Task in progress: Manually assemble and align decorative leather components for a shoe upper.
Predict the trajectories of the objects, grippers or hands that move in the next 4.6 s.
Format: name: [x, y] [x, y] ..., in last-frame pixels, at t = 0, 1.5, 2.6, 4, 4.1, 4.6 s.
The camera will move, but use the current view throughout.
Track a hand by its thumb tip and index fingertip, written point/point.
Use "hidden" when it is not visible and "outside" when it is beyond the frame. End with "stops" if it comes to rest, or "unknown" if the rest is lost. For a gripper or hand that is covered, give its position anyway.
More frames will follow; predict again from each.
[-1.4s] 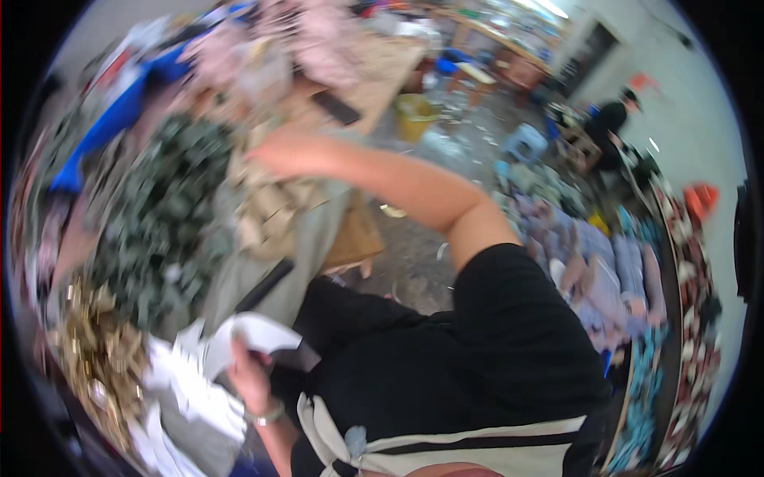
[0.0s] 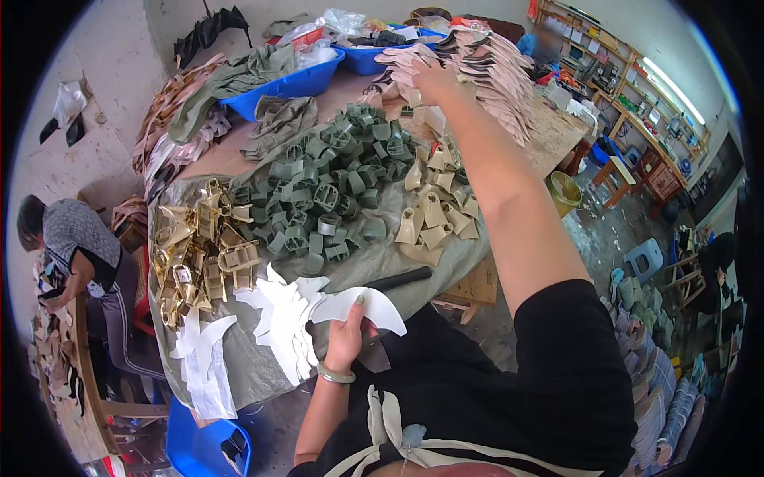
gold leather heel wrap with white backing: [358, 305] [320, 308] [319, 334] [314, 353] [313, 353] [328, 327]
beige plastic shoe heel: hidden [349, 264] [334, 323] [362, 359] [361, 358] [352, 310]
left hand: [359, 299]/[370, 307] [311, 309]/[322, 286] [308, 330]/[325, 308] [313, 351]/[339, 307] [310, 357]/[339, 308] [413, 395]/[394, 355]
right hand: [431, 93]/[419, 85] [371, 265]/[356, 243] [346, 320]/[340, 305] [373, 368]/[380, 362] [372, 365]/[380, 360] [372, 315]/[365, 308]

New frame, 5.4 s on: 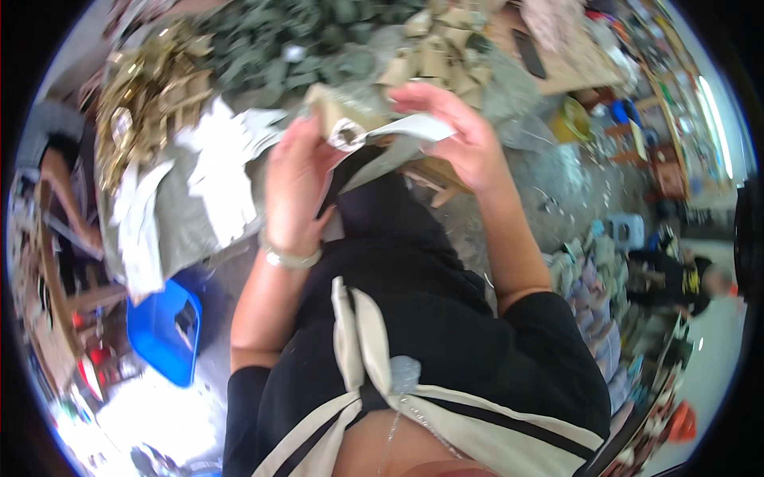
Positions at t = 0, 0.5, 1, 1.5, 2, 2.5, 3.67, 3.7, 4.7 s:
gold leather heel wrap with white backing: [384, 138] [338, 163] [327, 172] [353, 171] [358, 178] [350, 188] [350, 196] [345, 194] [323, 185]
beige plastic shoe heel: [339, 116] [309, 130] [293, 147] [313, 157] [318, 166] [314, 180] [318, 195] [312, 191] [299, 192]
left hand: [309, 115]/[328, 108] [291, 133]/[309, 121] [275, 146]/[290, 133] [303, 157]/[311, 143] [312, 170]/[320, 158] [315, 191]/[314, 177] [312, 193]/[320, 181] [307, 189]/[318, 178] [286, 187]/[298, 177]
right hand: [424, 139]/[408, 87] [344, 156]/[338, 130] [328, 169]/[322, 142] [331, 148]/[333, 133] [340, 157]/[344, 144] [336, 158]/[345, 147] [315, 177]/[317, 168] [318, 179]/[315, 167] [338, 180]/[330, 173]

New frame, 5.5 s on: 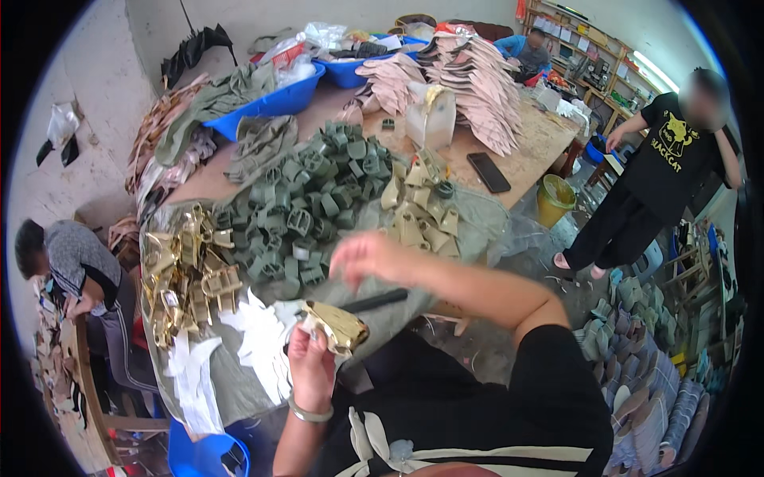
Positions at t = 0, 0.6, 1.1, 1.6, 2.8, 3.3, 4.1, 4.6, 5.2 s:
gold leather heel wrap with white backing: [341, 324] [317, 319] [335, 320] [349, 355] [317, 360] [301, 354] [301, 347] [313, 359] [327, 370]
beige plastic shoe heel: [325, 329] [299, 315] [319, 324] [316, 323] [320, 319] [307, 315] [313, 322] [327, 340] [340, 354]
left hand: [313, 332]/[314, 317] [293, 324]/[297, 312] [313, 330]/[312, 308] [259, 379]/[280, 333] [318, 359]/[309, 356] [331, 359]/[300, 344] [308, 361]/[285, 327] [325, 375]/[310, 339] [342, 383]/[324, 344]
right hand: [345, 251]/[336, 247] [395, 68]/[382, 56] [346, 327]/[339, 329] [332, 310]/[321, 319] [340, 318]/[329, 316] [326, 308]/[314, 313] [332, 313]/[324, 318] [344, 328]/[332, 330] [356, 343]/[342, 344]

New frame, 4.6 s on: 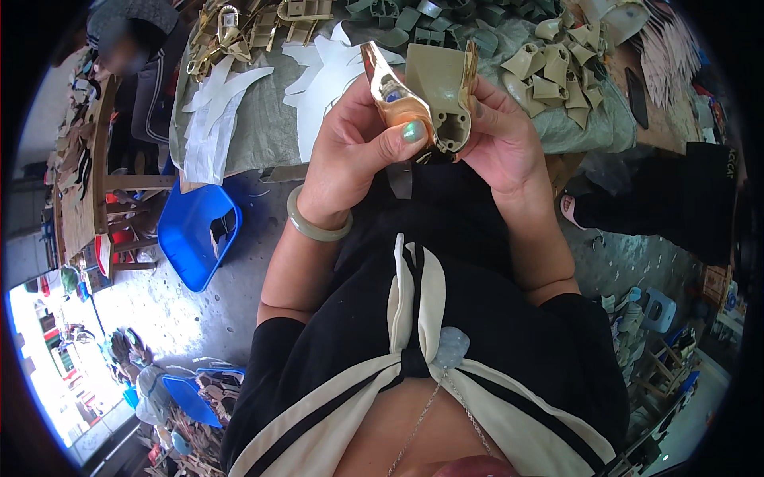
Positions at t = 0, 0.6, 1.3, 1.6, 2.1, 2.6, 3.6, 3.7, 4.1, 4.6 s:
gold leather heel wrap with white backing: [403, 110] [417, 132] [424, 151] [423, 161] [433, 159] [428, 166] [427, 172] [423, 172] [472, 146] [464, 118]
beige plastic shoe heel: [439, 93] [448, 120] [462, 146] [456, 150] [466, 157] [464, 174] [458, 167] [452, 165] [444, 147] [441, 121]
left hand: [415, 134]/[413, 83] [440, 155]/[436, 94] [441, 179]/[401, 69] [435, 187]/[401, 103] [450, 184]/[421, 96] [448, 207]/[453, 139] [420, 127]/[406, 112] [420, 118]/[407, 103] [430, 119]/[431, 108] [421, 113]/[436, 106]
right hand: [471, 93]/[448, 89] [477, 119]/[450, 114] [502, 137]/[466, 137] [500, 134]/[467, 138] [496, 145]/[469, 153] [483, 159]/[463, 172] [487, 162]/[461, 163] [481, 162]/[458, 163] [473, 145]/[449, 138] [464, 125]/[442, 115]

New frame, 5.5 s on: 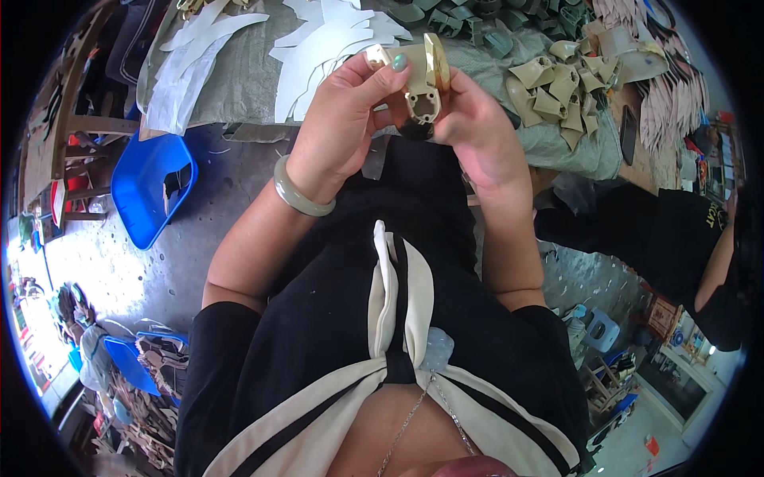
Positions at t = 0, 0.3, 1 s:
left hand: [407, 67]/[413, 69] [405, 62]/[409, 64] [396, 57]/[404, 62]
right hand: [428, 118]/[420, 73] [446, 82]/[423, 75] [451, 68]/[421, 73]

